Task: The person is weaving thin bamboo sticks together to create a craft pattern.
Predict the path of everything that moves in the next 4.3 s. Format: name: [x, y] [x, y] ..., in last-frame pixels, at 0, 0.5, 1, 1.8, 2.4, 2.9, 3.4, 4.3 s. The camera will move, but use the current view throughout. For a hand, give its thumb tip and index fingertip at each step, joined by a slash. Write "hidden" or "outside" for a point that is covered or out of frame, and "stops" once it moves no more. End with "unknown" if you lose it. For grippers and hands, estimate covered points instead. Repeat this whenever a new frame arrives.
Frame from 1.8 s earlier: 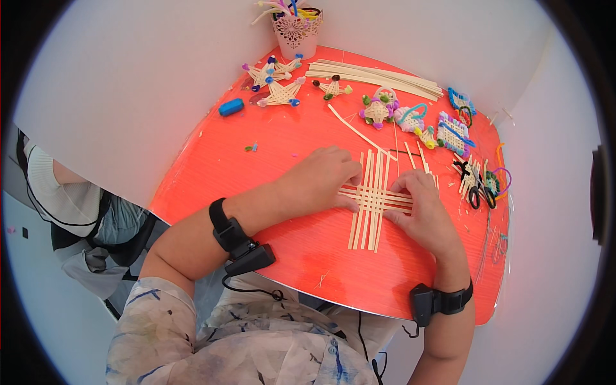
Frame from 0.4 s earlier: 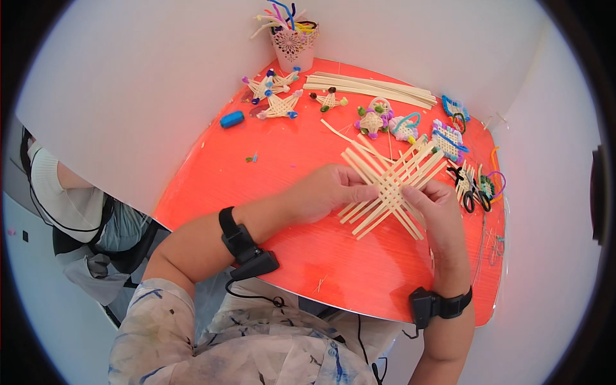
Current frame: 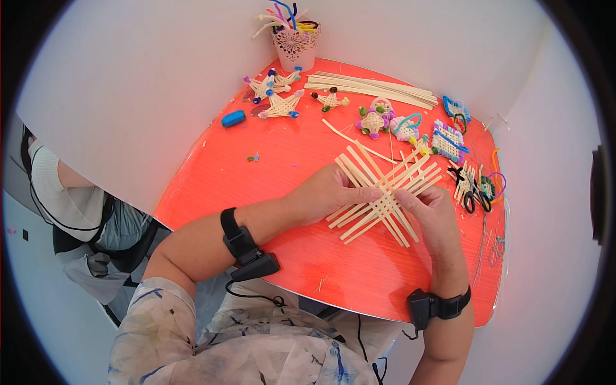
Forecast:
woven bamboo stick lattice: [384, 195] [369, 183] [369, 185] [371, 184] [366, 175] [367, 175] [370, 178] [375, 189]
single thin bamboo stick: hidden hidden hidden [421, 205] [419, 200] [433, 167] [415, 173] [424, 164]
left hand: [380, 190]/[384, 191] [366, 175]/[370, 173] [370, 178]/[371, 173] [370, 182]/[372, 174] [364, 174]/[364, 170] [366, 173]/[366, 169] [368, 183]/[365, 178] [374, 190]/[379, 181]
right hand: [397, 193]/[392, 190] [445, 187]/[449, 190] [420, 215]/[429, 214] [414, 213]/[423, 215] [422, 214]/[425, 208] [432, 185]/[432, 187] [408, 192]/[411, 184] [422, 190]/[419, 186]

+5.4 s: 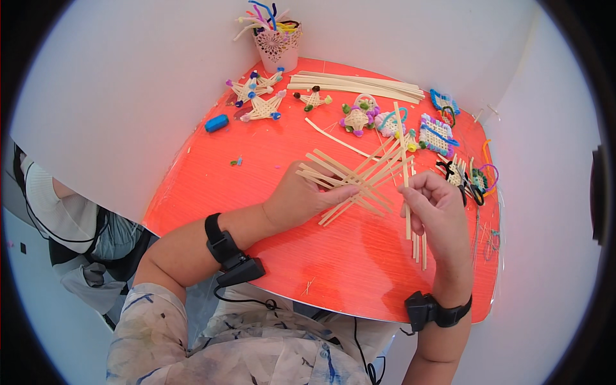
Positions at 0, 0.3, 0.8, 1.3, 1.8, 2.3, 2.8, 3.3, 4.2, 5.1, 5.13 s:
single thin bamboo stick: [405, 170] [403, 171] [404, 172] [406, 173] [407, 170] [396, 170] [398, 162] [398, 161] [395, 165] [370, 166] [370, 166]
right hand: [404, 188]/[404, 194] [401, 187]/[402, 194] [404, 188]/[405, 194] [405, 186]/[406, 193] [411, 182]/[404, 188] [398, 189]/[394, 194] [398, 190]/[394, 189] [397, 188]/[392, 186] [398, 186]/[393, 192] [393, 195]/[393, 197] [393, 194]/[392, 197]

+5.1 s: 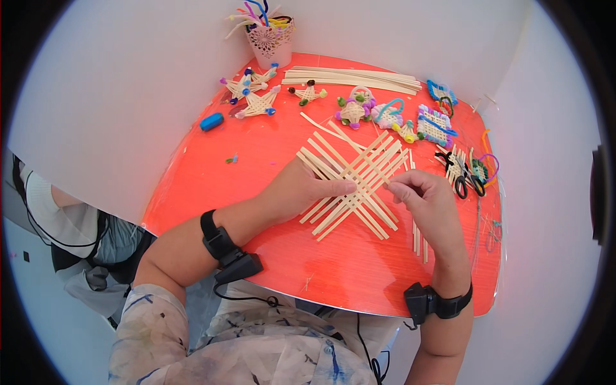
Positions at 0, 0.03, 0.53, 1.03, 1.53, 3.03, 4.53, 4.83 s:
woven bamboo stick lattice: [352, 186] [352, 186] [353, 190] [355, 192] [359, 193] [351, 201] stops
single thin bamboo stick: [368, 159] [368, 159] [364, 163] [365, 167] [369, 172] hidden hidden hidden
left hand: [352, 187]/[355, 178] [352, 186]/[355, 176] [354, 189]/[356, 174] [358, 192]/[361, 170] [359, 188]/[361, 179] [333, 207]/[345, 179] [331, 206]/[342, 183] [331, 206]/[342, 183]
right hand: [392, 188]/[391, 190] [391, 187]/[391, 190] [389, 194]/[391, 194] [387, 196]/[388, 201] [391, 190]/[390, 196] [367, 220]/[380, 195] stops

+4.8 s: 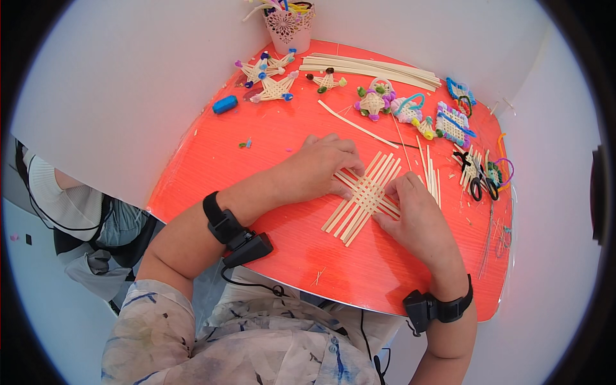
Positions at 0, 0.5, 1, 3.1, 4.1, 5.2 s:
right hand: [380, 216]/[393, 194] [380, 215]/[393, 194] [397, 188]/[398, 169] [379, 211]/[391, 189] unknown

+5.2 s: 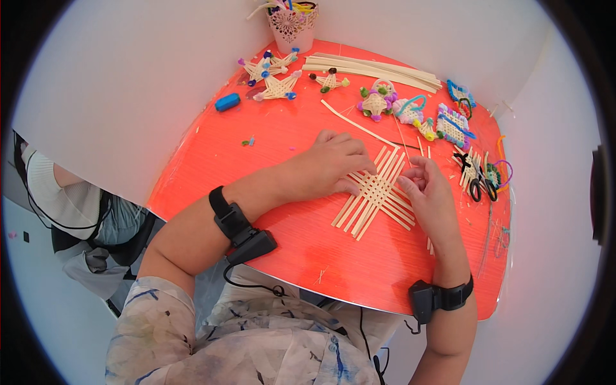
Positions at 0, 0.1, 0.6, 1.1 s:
woven bamboo stick lattice: [374, 191] [375, 192] [374, 195] [379, 167]
left hand: [355, 197]/[369, 175] [356, 198]/[371, 175] [354, 195]/[368, 176] [357, 146]/[345, 132]
right hand: [400, 180]/[412, 161] [399, 179]/[411, 161] [403, 184]/[401, 174] [415, 180]/[416, 172]

